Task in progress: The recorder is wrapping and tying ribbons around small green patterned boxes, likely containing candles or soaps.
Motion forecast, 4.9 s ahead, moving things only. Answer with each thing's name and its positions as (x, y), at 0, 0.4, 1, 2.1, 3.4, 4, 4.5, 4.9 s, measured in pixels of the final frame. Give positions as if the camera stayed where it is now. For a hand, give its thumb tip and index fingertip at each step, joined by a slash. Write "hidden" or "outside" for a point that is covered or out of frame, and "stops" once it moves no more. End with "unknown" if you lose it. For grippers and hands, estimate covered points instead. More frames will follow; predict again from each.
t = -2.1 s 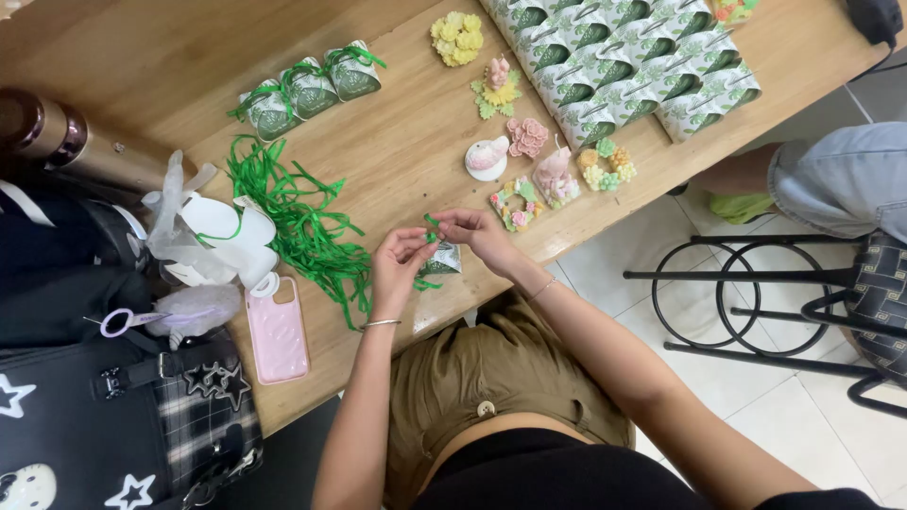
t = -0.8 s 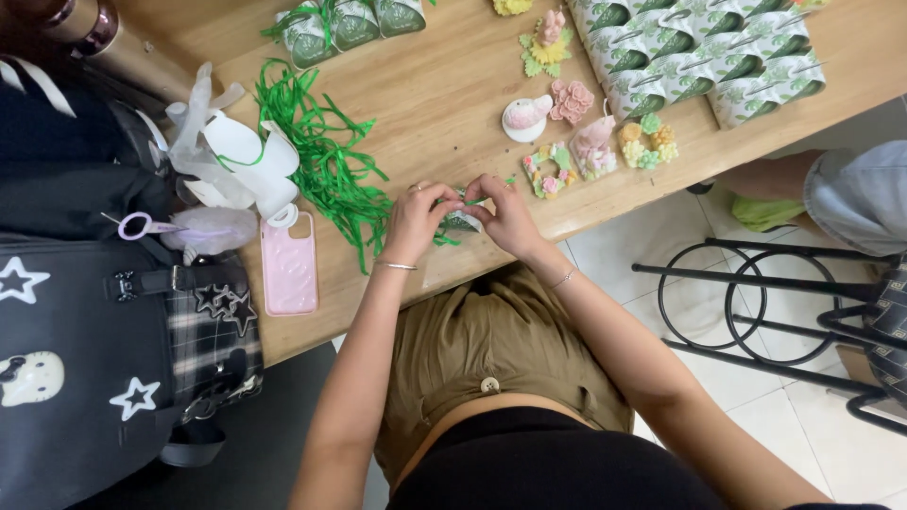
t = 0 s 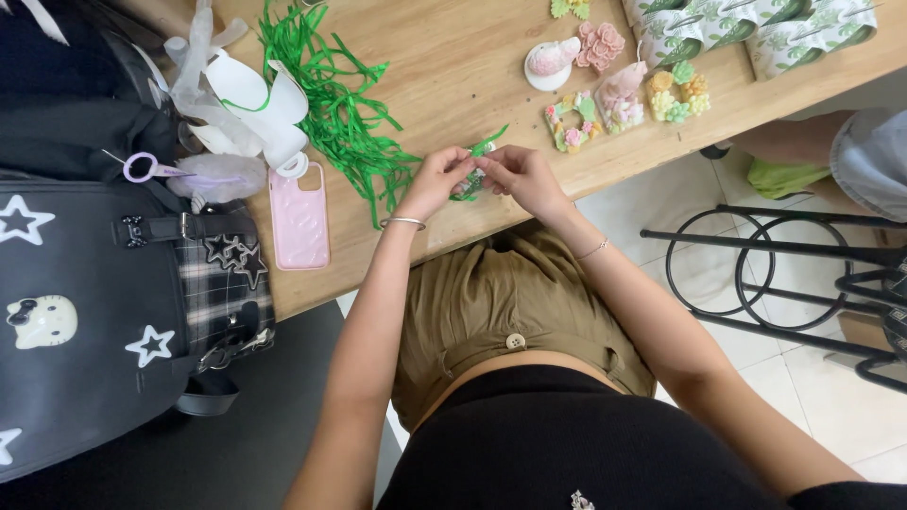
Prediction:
small green patterned box: (472, 177) (472, 174) (478, 185) (474, 169) outside outside stops
green ribbon strip: (479, 149) (474, 163) (478, 172) (467, 165) outside outside stops
left hand: (474, 161)/(475, 167) (470, 166)/(472, 168) (468, 173)/(465, 173) (435, 180)/(430, 174) (463, 185)/(463, 184) stops
right hand: (482, 164)/(482, 168) (491, 163)/(488, 168) (502, 176)/(502, 177) (493, 173)/(495, 140) outside outside (459, 14)/outside (599, 25)/(595, 11)

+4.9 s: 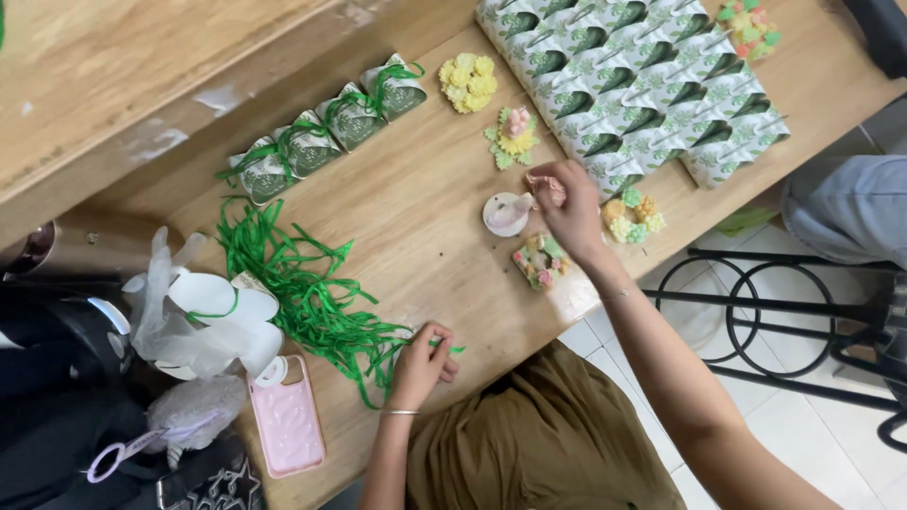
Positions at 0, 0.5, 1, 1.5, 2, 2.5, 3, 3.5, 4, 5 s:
small green patterned box: (713, 160) (713, 160) (709, 158) (683, 177) (453, 293) (432, 294) (436, 291) (436, 291) (436, 291) (461, 316)
green ribbon strip: hidden hidden hidden hidden hidden hidden (314, 316) (471, 349) (509, 324) (485, 338)
left hand: (449, 342)/(448, 341) (479, 360)/(467, 347) (473, 371)/(457, 358) (473, 373)/(456, 357) (400, 373)/(381, 358) (315, 313)/(297, 314) (315, 312)/(314, 313) (495, 387)/(486, 382) (461, 388)/(455, 386) (458, 305)/(453, 300)
right hand: (542, 184)/(534, 173) (732, 190)/(746, 164) (729, 153)/(729, 141) (710, 172)/(722, 165) (458, 294)/(454, 286) (454, 307)/(438, 287) (451, 330)/(443, 320) (466, 319)/(445, 310) (566, 244)/(553, 226) (465, 296)/(466, 296)

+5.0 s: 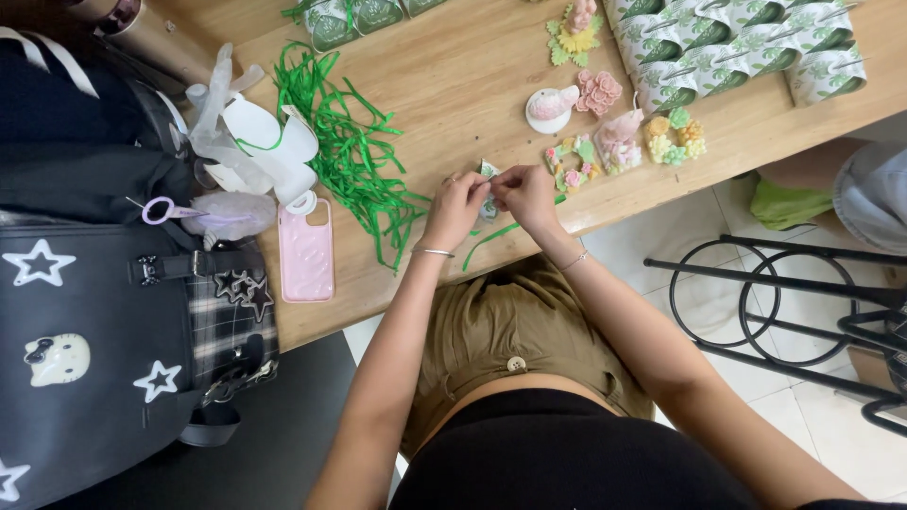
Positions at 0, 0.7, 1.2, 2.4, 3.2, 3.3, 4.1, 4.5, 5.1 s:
small green patterned box: (488, 193) (483, 196) (480, 197) (476, 222) stops
green ribbon strip: (503, 229) (496, 234) (494, 235) (497, 182) (493, 184) (486, 190) (504, 191) (499, 182) (496, 176)
left hand: (487, 187)/(483, 183) (482, 193)/(483, 187) (472, 196)/(469, 188) (459, 162)/(469, 144) (496, 178)/(501, 161) (490, 172)/(492, 155) (498, 191)/(493, 183) (483, 177)/(478, 171) (492, 185)/(495, 188)
right hand: (494, 185)/(495, 186) (494, 197)/(502, 180) (486, 197)/(497, 178) (538, 162)/(526, 162) (499, 182)/(493, 182) (492, 190)/(490, 189) (509, 159)/(513, 187) (521, 151)/(512, 167) (503, 184)/(506, 185)

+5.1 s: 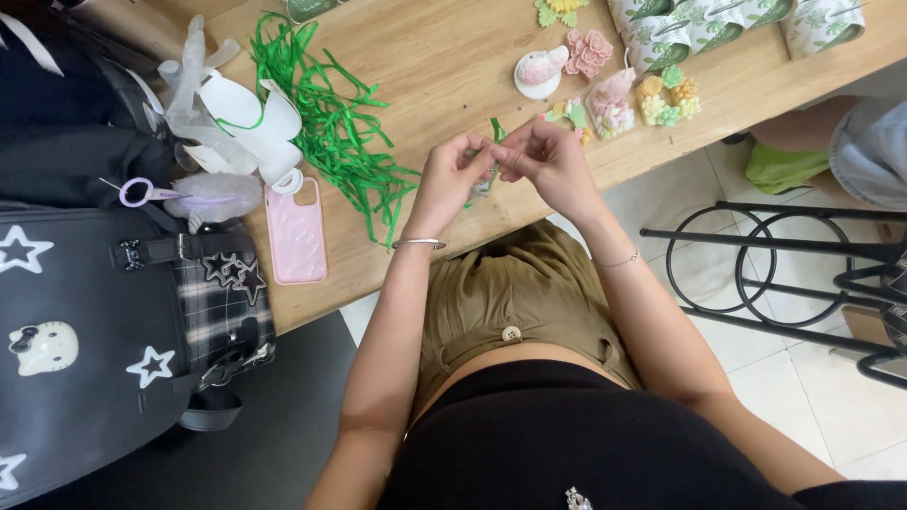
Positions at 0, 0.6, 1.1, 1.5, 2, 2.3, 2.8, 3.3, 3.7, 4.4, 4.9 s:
small green patterned box: (483, 181) (476, 164) (484, 155) (483, 169) (486, 165) (494, 180) (484, 177) (478, 182) (472, 194) stops
green ribbon strip: (496, 139) (478, 155) (484, 150) (482, 158) (486, 155) (491, 166) (483, 169) (484, 166) (478, 171) stops
left hand: (492, 149)/(496, 152) (370, 156)/(360, 162) (372, 165)/(363, 169) (372, 166)/(364, 171) (438, 163)/(416, 128) (483, 165)/(492, 150) (461, 175)/(458, 174) (456, 164)/(468, 158) (468, 175)/(470, 167) (475, 179)/(471, 172) (475, 171)/(470, 162)
right hand: (504, 147)/(507, 148) (592, 143)/(601, 144) (607, 130)/(616, 134) (600, 139)/(610, 142) (570, 145)/(594, 124) (494, 174)/(499, 150) (512, 172)/(515, 164) (503, 155)/(499, 161) (497, 148)/(489, 157) (481, 175)/(475, 161) (475, 186)/(481, 158)

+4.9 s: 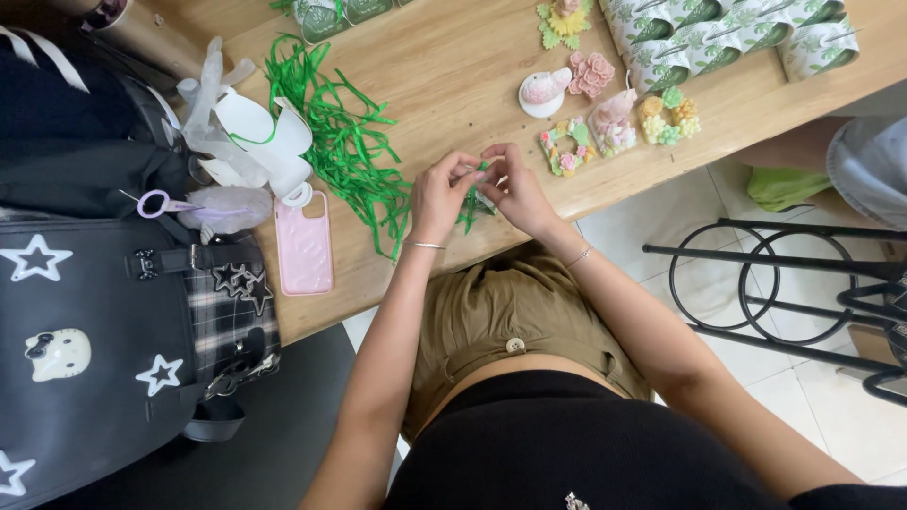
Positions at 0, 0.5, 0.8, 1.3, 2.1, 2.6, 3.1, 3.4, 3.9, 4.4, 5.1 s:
small green patterned box: (482, 195) (481, 197) (486, 198) (483, 198) (476, 187) (474, 188) (469, 179) (468, 148) (375, 46) (344, 58) (341, 61)
green ribbon strip: (479, 170) (478, 182) (482, 181) (486, 173) (473, 178) (471, 176) (460, 170) (454, 131) (360, 34) (328, 46) (341, 41)
left hand: (479, 173)/(475, 164) (478, 185)/(472, 180) (478, 183)/(472, 176) (475, 181)/(479, 182) (452, 177)/(447, 168) (444, 178)/(436, 178) (448, 211)/(444, 206) (446, 207)/(443, 206) (454, 211)/(447, 215) (449, 209)/(444, 211) (458, 218)/(457, 222)
right hand: (479, 188)/(485, 161) (488, 184)/(496, 167) (491, 179)/(497, 165) (484, 186)/(488, 187) (505, 172)/(506, 174) (509, 166)/(507, 172) (480, 178)/(477, 158) (473, 134)/(470, 122) (376, 32)/(373, 18) (346, 44)/(336, 31) (564, 86)/(571, 71)

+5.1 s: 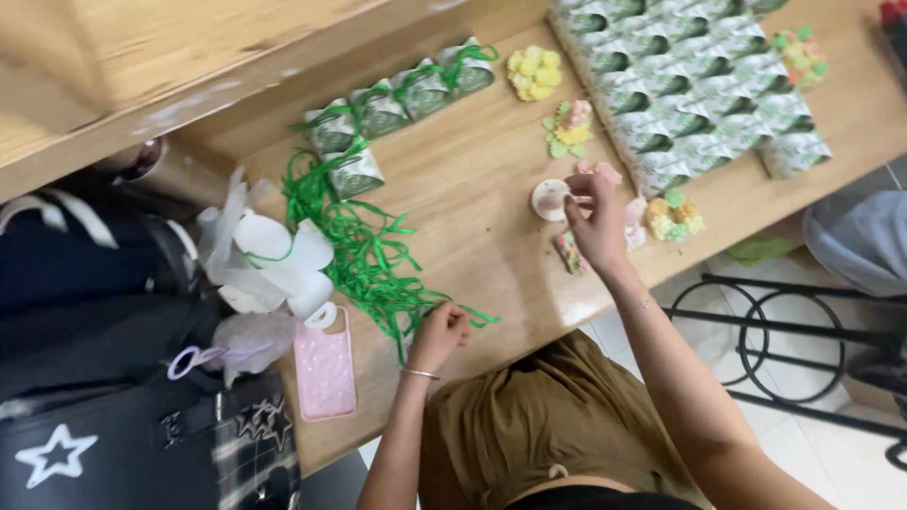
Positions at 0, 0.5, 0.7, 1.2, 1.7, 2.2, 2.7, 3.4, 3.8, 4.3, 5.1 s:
small green patterned box: (795, 150) (795, 150) (798, 143) (775, 151) (748, 162) (472, 230) (457, 238) (458, 245) (458, 245) (467, 239) (468, 252)
green ribbon strip: hidden hidden hidden hidden hidden hidden hidden (440, 268) (513, 275) (530, 297) (502, 294)
left hand: (466, 316)/(465, 319) (525, 338)/(510, 327) (542, 324)/(524, 312) (574, 320)/(555, 308) (548, 321)/(531, 306) (443, 300)/(435, 297) (410, 292)/(399, 284) (433, 277)/(433, 274) (498, 312)/(497, 313) (462, 235)/(462, 219) (464, 248)/(466, 240)
right hand: (567, 197)/(572, 183) (803, 175)/(809, 164) (814, 157)/(831, 141) (800, 145)/(797, 137) (761, 169)/(769, 166) (484, 223)/(485, 214) (486, 250)/(477, 230) (460, 288)/(450, 275) (539, 215)/(528, 206) (494, 226)/(495, 226) (471, 248)/(467, 253)

